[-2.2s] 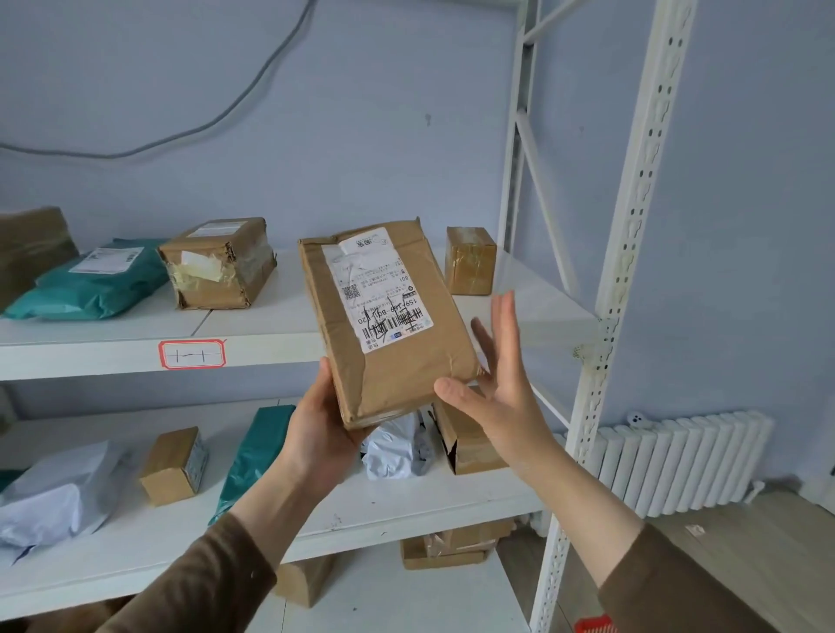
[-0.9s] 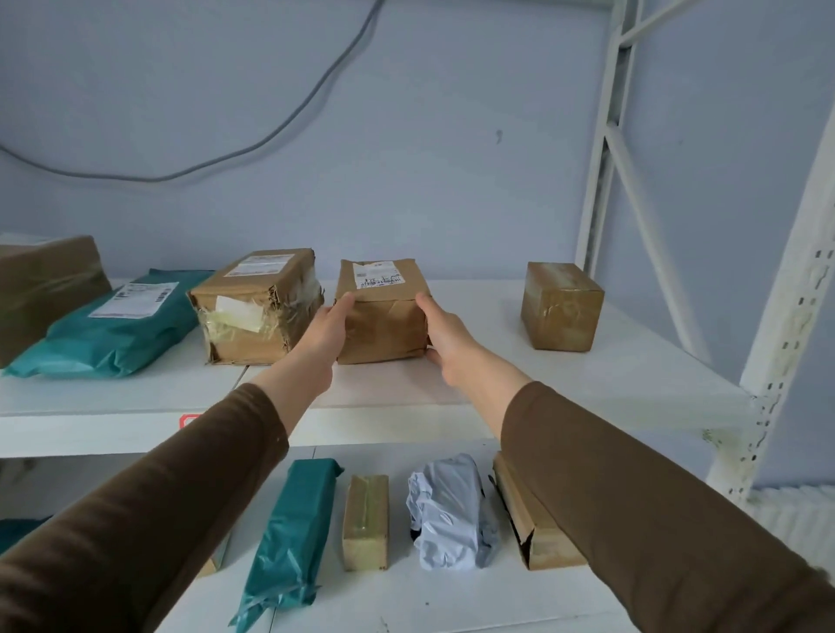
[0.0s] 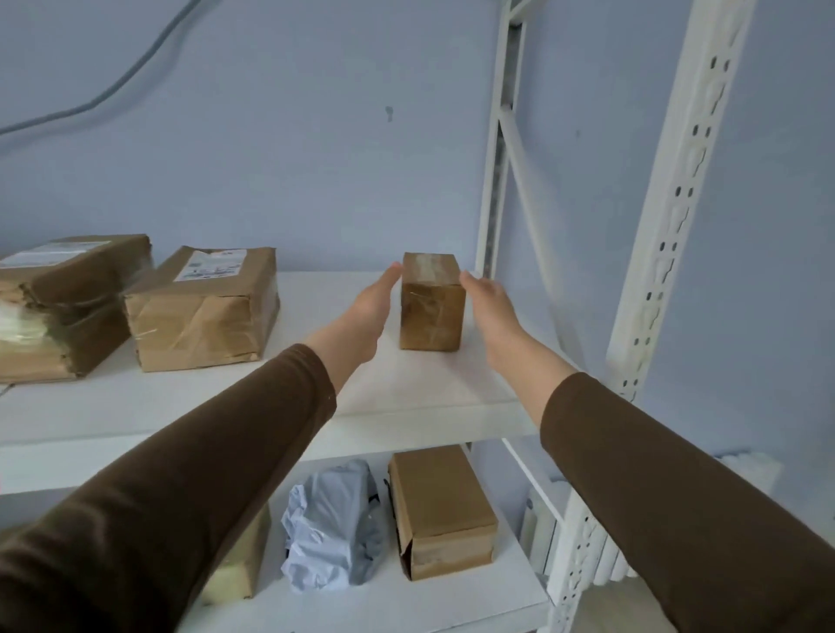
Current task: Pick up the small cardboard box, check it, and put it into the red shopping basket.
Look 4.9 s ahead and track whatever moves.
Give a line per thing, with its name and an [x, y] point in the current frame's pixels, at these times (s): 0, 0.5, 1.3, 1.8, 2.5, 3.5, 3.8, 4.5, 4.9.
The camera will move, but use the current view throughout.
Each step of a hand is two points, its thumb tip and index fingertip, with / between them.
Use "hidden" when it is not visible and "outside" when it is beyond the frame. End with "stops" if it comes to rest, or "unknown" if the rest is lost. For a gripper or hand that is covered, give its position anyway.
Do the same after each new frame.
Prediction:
small brown box with handwritten label: [432, 301] [442, 287] [411, 433] [321, 459] [355, 499] outside outside outside outside
left hand: [404, 263]/[389, 282] [413, 289]/[414, 297] [322, 538]/[308, 481] [271, 525]/[324, 464] [317, 595]/[325, 476] outside outside outside outside
right hand: [461, 271]/[472, 280] [469, 296]/[461, 297] [490, 456]/[399, 438] [293, 582]/[387, 440] [394, 599]/[426, 485] outside outside outside outside

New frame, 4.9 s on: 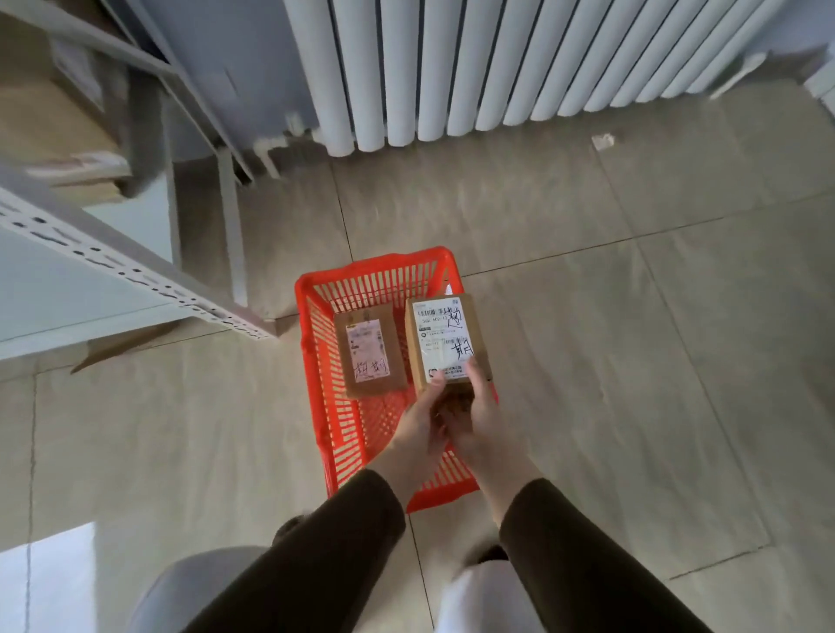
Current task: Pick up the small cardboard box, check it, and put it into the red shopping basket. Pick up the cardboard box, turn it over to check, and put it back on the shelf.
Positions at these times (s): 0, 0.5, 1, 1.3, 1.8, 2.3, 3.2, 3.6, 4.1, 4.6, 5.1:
small brown box with handwritten label: [446, 342] [425, 337] [418, 328] stops
left hand: [448, 376]/[448, 377] [425, 358]/[442, 365] [409, 344]/[425, 352] [418, 340]/[432, 356] [417, 355]/[433, 375] [90, 238]/[157, 278] unknown
right hand: [464, 364]/[446, 375] [434, 347]/[425, 355] [426, 339]/[418, 346] [427, 338]/[417, 346] [438, 350]/[429, 362] [207, 180]/[207, 213] unknown

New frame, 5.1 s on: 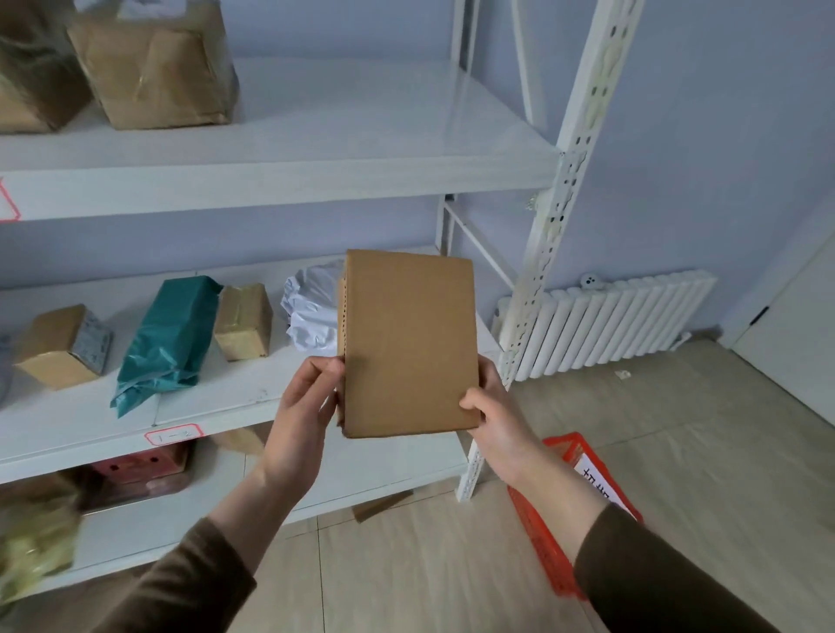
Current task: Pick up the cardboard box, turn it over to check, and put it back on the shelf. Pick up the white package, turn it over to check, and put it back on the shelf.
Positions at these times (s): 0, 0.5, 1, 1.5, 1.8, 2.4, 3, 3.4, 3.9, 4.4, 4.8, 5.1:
smooth medium cardboard box: [410, 343] [468, 383] [423, 360] [447, 347] [437, 310] [422, 275] stops
white plastic mailer package: [313, 307] [313, 307] [313, 307] [313, 307] [313, 307] [313, 307] [313, 307] [323, 307] [345, 326] [392, 350] [365, 326] [337, 323]
left hand: [346, 362]/[347, 381] [435, 419]/[420, 425] [376, 391]/[398, 381] [412, 348]/[411, 353] [411, 308]/[439, 312] [413, 271]/[401, 277] [320, 278]/[306, 264] [314, 308]/[306, 304] [323, 318]/[329, 329] [349, 324]/[363, 303] [350, 340]/[363, 338] [293, 348]/[336, 345]
right hand: [459, 407]/[453, 366] [526, 433]/[521, 384] [473, 393]/[497, 329] [479, 335]/[466, 346] [449, 293]/[449, 306] [445, 271]/[444, 277] [376, 314]/[381, 311] [329, 306]/[336, 307] [361, 324]/[371, 323] [441, 331]/[408, 348] [383, 348]/[387, 330] [335, 385]/[339, 342]

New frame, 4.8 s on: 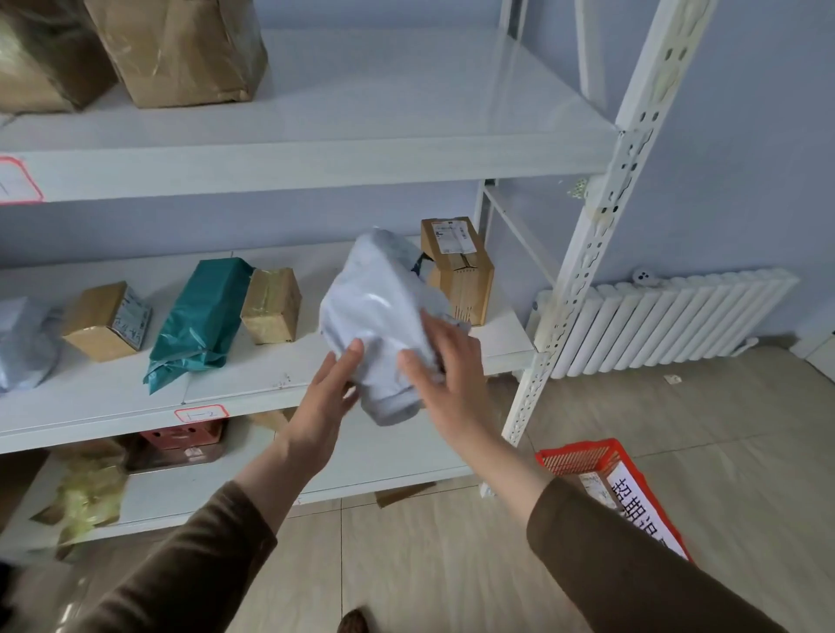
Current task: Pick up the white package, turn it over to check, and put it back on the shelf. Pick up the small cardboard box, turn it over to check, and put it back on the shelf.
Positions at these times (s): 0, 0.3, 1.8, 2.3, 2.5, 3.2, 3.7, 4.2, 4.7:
white plastic mailer package: [384, 324] [355, 318] [370, 313] [378, 287] stops
small box wrapped in yellowish tape: [271, 305] [271, 305] [271, 305] [271, 305] [271, 305] [272, 303] [297, 324] [333, 352] [310, 352]
left hand: [363, 339]/[380, 336] [308, 342]/[354, 340] [352, 326]/[344, 311] [363, 302]/[353, 290] [361, 297]/[349, 286] [264, 311]/[267, 313] [263, 298]/[280, 319] [300, 369]/[308, 336] [257, 374]/[271, 342]
right hand: [398, 351]/[406, 329] [345, 388]/[353, 341] [373, 316]/[376, 316] [395, 303]/[398, 303] [392, 300]/[410, 278] [274, 316]/[278, 309] [303, 297]/[315, 307] [380, 334]/[358, 340] [340, 353]/[332, 326]

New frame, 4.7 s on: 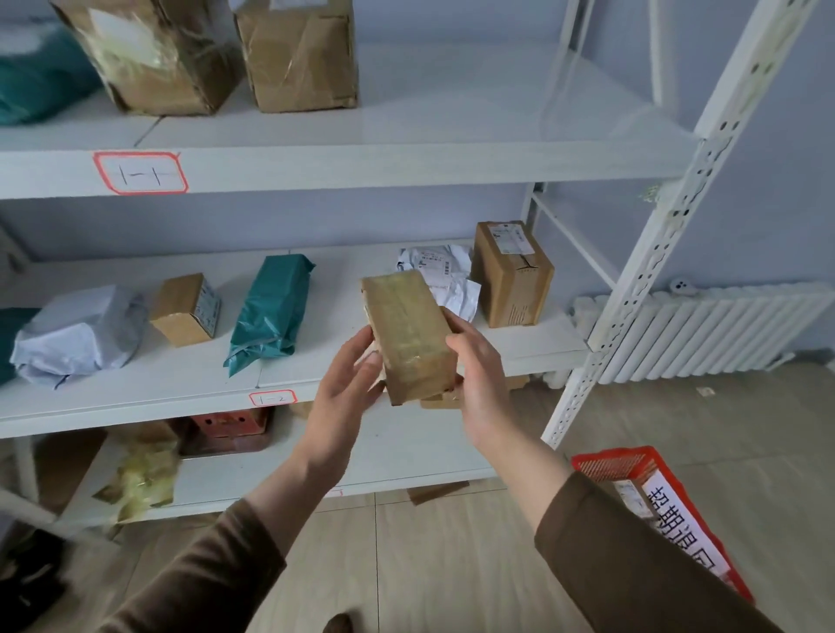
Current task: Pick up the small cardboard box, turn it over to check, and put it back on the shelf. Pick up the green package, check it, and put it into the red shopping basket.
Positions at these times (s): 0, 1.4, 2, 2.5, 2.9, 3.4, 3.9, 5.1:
small box wrapped in yellowish tape: [410, 335] [336, 306] [349, 288] stops
long green plastic mailer package: [270, 311] [270, 311] [270, 311] [272, 308] [269, 332] [296, 361] [312, 388] [260, 356]
left hand: [377, 350]/[384, 323] [329, 310]/[330, 306] [341, 301]/[337, 288] [254, 294]/[235, 282] [259, 334]/[264, 328] [241, 330]/[259, 336] [266, 336]/[277, 339] [252, 342]/[268, 311]
right hand: [445, 335]/[433, 311] [366, 330]/[358, 312] [367, 301]/[357, 290] [279, 312]/[292, 299] [271, 303]/[284, 317] [303, 323]/[303, 336] [316, 372]/[298, 381] [281, 339]/[344, 297]

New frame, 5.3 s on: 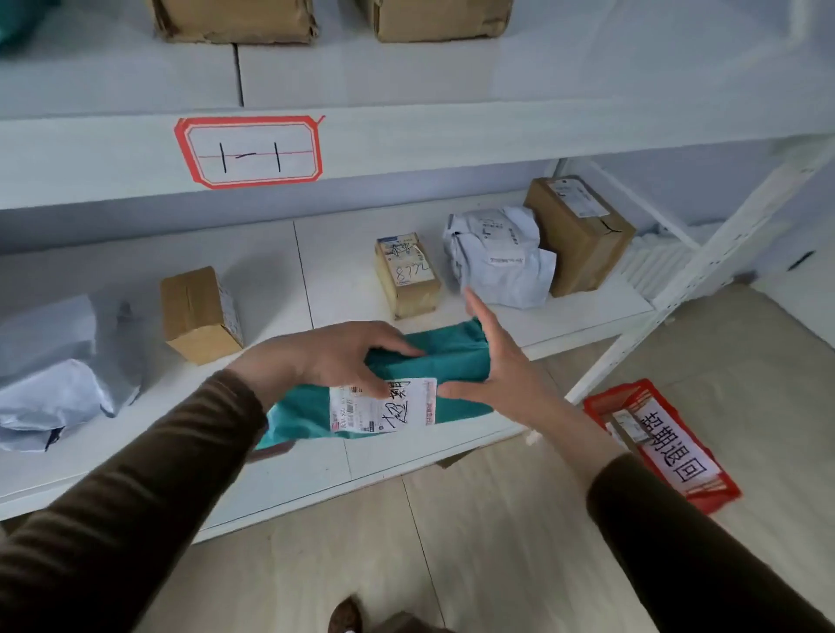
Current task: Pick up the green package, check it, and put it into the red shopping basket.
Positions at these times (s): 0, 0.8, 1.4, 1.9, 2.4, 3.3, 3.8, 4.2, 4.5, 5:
long green plastic mailer package: [385, 388] [608, 393] [823, 481] outside [780, 457] [645, 477] [624, 477] [621, 477] [623, 478] [632, 477]
left hand: [387, 394]/[419, 358] [633, 434]/[579, 380] outside/[801, 462] outside [822, 472]/[769, 451] [657, 488]/[642, 480] [636, 488]/[621, 492] [639, 496]/[615, 491] [639, 494]/[619, 490] [651, 482]/[630, 477]
right hand: [435, 385]/[465, 291] [650, 461]/[646, 445] outside outside [819, 461]/[801, 465] [667, 479]/[663, 484] [647, 486]/[641, 487] [642, 487]/[635, 482] [651, 494]/[645, 492] [661, 488]/[655, 490]

